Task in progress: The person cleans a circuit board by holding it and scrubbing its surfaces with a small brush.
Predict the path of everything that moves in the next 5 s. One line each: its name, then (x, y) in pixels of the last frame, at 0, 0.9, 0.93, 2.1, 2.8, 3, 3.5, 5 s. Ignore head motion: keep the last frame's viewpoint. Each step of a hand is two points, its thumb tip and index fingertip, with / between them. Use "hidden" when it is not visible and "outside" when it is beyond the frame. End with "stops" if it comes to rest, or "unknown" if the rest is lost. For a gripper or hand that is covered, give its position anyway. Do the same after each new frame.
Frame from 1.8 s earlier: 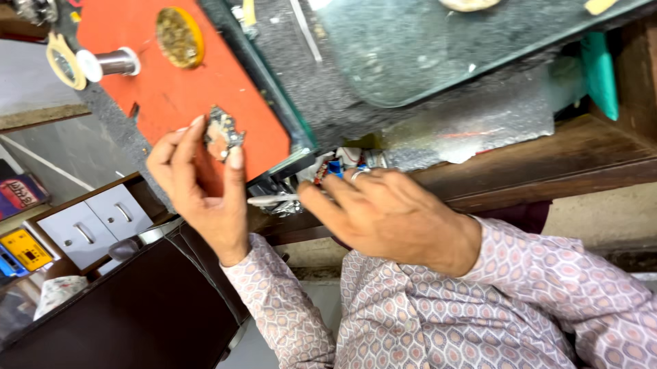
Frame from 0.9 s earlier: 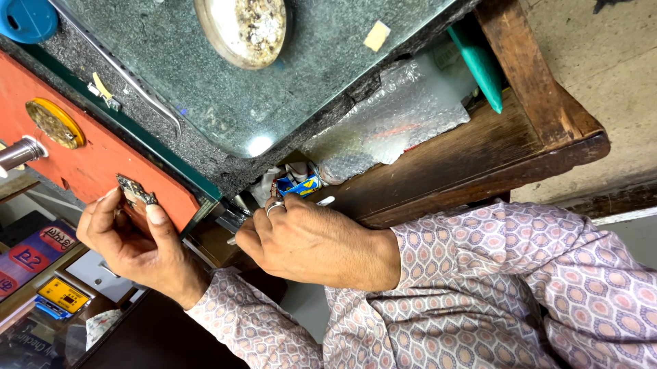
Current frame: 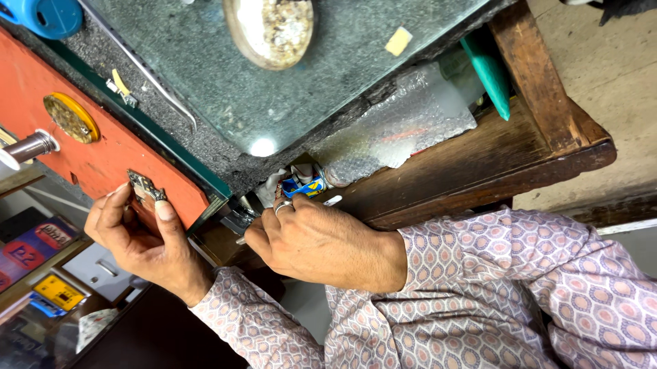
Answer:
small phone circuit board: (146, 192) (121, 153) (122, 152) hidden (100, 234) (100, 234) (100, 234) (167, 239)
small grey toothbrush: (330, 202) (362, 190) (357, 183) (296, 181) (239, 205) (215, 215) (192, 205) (196, 213)
left hand: (164, 199)/(133, 193) (215, 156)/(80, 79) (209, 162)/(73, 83) (236, 102)/(210, 79) outside outside outside (210, 231)/(166, 221)
right hand: (279, 244)/(279, 229) (385, 199)/(358, 165) (381, 197)/(350, 159) (338, 201)/(317, 160) (311, 220)/(254, 194) (258, 228)/(177, 213) (241, 233)/(172, 213) (236, 237)/(185, 221)

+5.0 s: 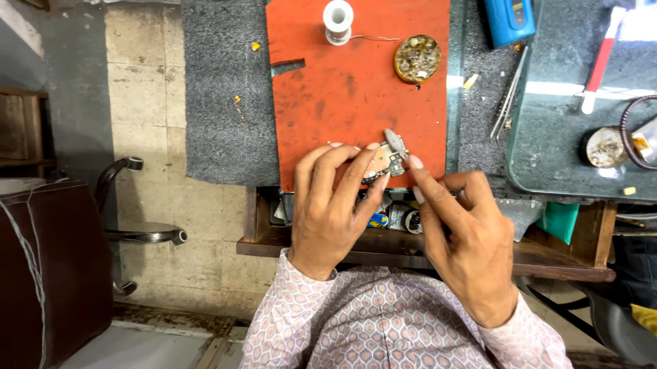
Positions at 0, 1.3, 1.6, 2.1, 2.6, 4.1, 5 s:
small grey toothbrush: (409, 160) (408, 174) (411, 175) (429, 153) (421, 167) (418, 172) (416, 176)
left hand: (381, 178)/(371, 146) (386, 182)/(365, 147) (388, 182)/(365, 147) (385, 183)/(365, 148) (377, 187)/(362, 149) (377, 187)/(375, 160) (377, 186)/(375, 159)
right hand: (422, 198)/(413, 161) (421, 213)/(414, 174) (426, 209)/(422, 173) (438, 191)/(435, 156) (438, 197)/(437, 164) (432, 213)/(426, 180) (430, 214)/(425, 179)

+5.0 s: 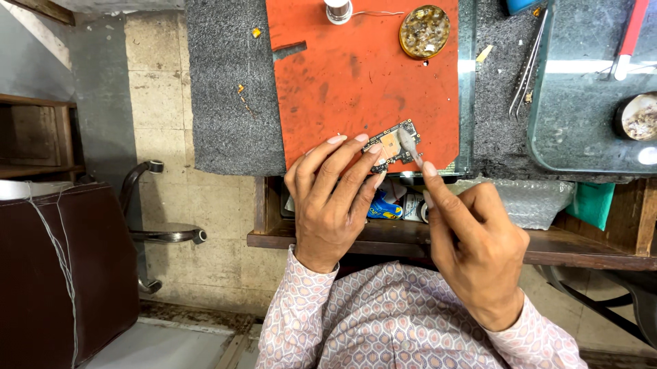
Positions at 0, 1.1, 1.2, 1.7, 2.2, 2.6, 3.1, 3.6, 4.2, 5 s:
small phone circuit board: (392, 145) (411, 139) (417, 141) (407, 139) (407, 143) stops
small grey toothbrush: (420, 163) (465, 175) (463, 175) (437, 160) (430, 148) (428, 150) (424, 138) (430, 143) (437, 157) (441, 177)
left hand: (380, 175)/(376, 147) (423, 175)/(405, 137) (418, 160)/(409, 115) (419, 164)/(397, 86) (399, 161)/(366, 65) (402, 157)/(366, 58) (401, 153)/(364, 69) (405, 149)/(362, 71) (407, 150)/(360, 71) (406, 149)/(361, 78)
right hand: (437, 203)/(429, 165) (469, 198)/(482, 165) (469, 198)/(478, 164) (452, 194)/(454, 158) (448, 186)/(438, 148) (448, 185)/(438, 147) (445, 174)/(436, 138) (451, 179)/(444, 141) (455, 193)/(446, 155) (453, 216)/(451, 180)

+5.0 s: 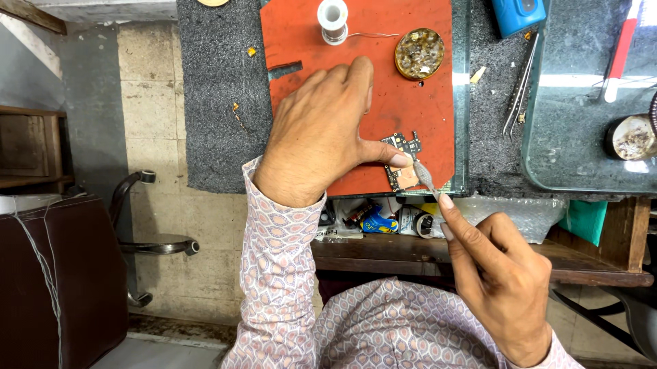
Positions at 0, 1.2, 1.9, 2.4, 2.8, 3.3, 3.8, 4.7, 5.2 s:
small phone circuit board: (403, 163) (403, 161) (401, 159) (398, 159) (388, 138) (384, 141) stops
small grey toothbrush: (436, 195) (431, 186) (431, 218) (474, 212) (452, 184) (422, 163) (410, 178) (474, 184) (474, 180)
left hand: (403, 167)/(358, 97) (401, 165)/(356, 97) (400, 164)/(355, 95) (392, 186)/(414, 137) (410, 166)/(381, 111) (398, 148)/(370, 115) (394, 145)/(371, 114) (395, 76)/(352, 92) (383, 80)/(357, 89)
right hand: (449, 233)/(447, 198) (441, 218)/(442, 184) (440, 249)/(439, 225) (475, 231)/(490, 206) (462, 215)/(472, 185) (427, 195)/(430, 158) (410, 219)/(414, 177) (462, 205)/(491, 168) (471, 193)/(502, 157)

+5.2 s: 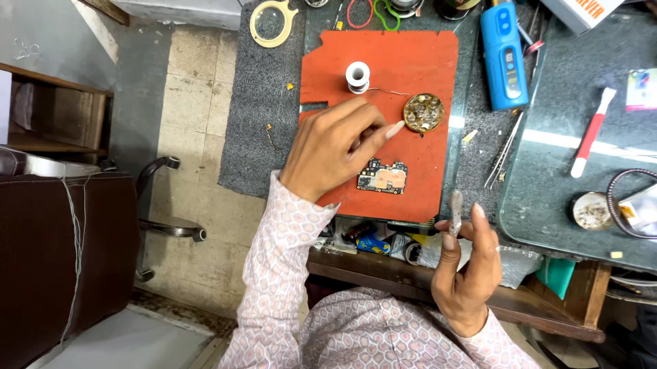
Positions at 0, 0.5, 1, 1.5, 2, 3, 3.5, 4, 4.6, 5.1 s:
small phone circuit board: (382, 176) (382, 176) (377, 158) (379, 180) (385, 180) stops
small grey toothbrush: (455, 222) (452, 226) (461, 215) (456, 212) (424, 205) (403, 187) (400, 178) (402, 191) (395, 200) (398, 188)
left hand: (394, 130)/(373, 132) (389, 208)/(390, 147) (375, 174)/(382, 141) (385, 222)/(384, 155) (393, 218)/(378, 141) (380, 207)/(363, 159) stops
right hand: (452, 232)/(479, 208) (446, 236)/(463, 208) (455, 227)/(470, 202) (453, 225)/(464, 202) (436, 229)/(437, 199) (421, 227)/(407, 191) (420, 220)/(406, 187) (419, 227)/(404, 194) (417, 240)/(400, 204) (417, 233)/(402, 196)

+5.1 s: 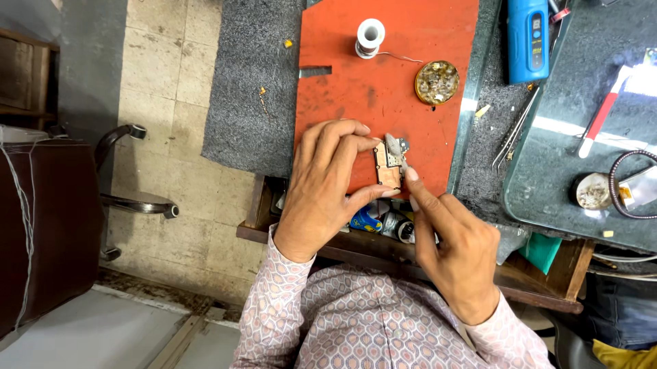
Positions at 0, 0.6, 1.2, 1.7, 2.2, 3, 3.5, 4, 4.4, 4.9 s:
small grey toothbrush: (406, 169) (418, 196) (417, 184) (410, 185) (409, 193) (402, 180) (403, 189) (407, 187) (405, 183) (411, 173)
left hand: (388, 191)/(370, 141) (390, 191)/(372, 140) (391, 191)/(371, 142) (394, 192)/(374, 143) (391, 194)/(374, 143) (390, 195)/(374, 141) (391, 195)/(375, 129) (390, 196)/(378, 132) (388, 194)/(376, 128) (389, 194)/(381, 135)
right hand: (424, 216)/(412, 178) (432, 235)/(425, 200) (432, 229)/(423, 191) (427, 228)/(417, 191) (426, 233)/(416, 201) (418, 221)/(409, 188) (418, 229)/(408, 193) (421, 228)/(410, 189) (419, 227)/(407, 187) (425, 216)/(415, 178)

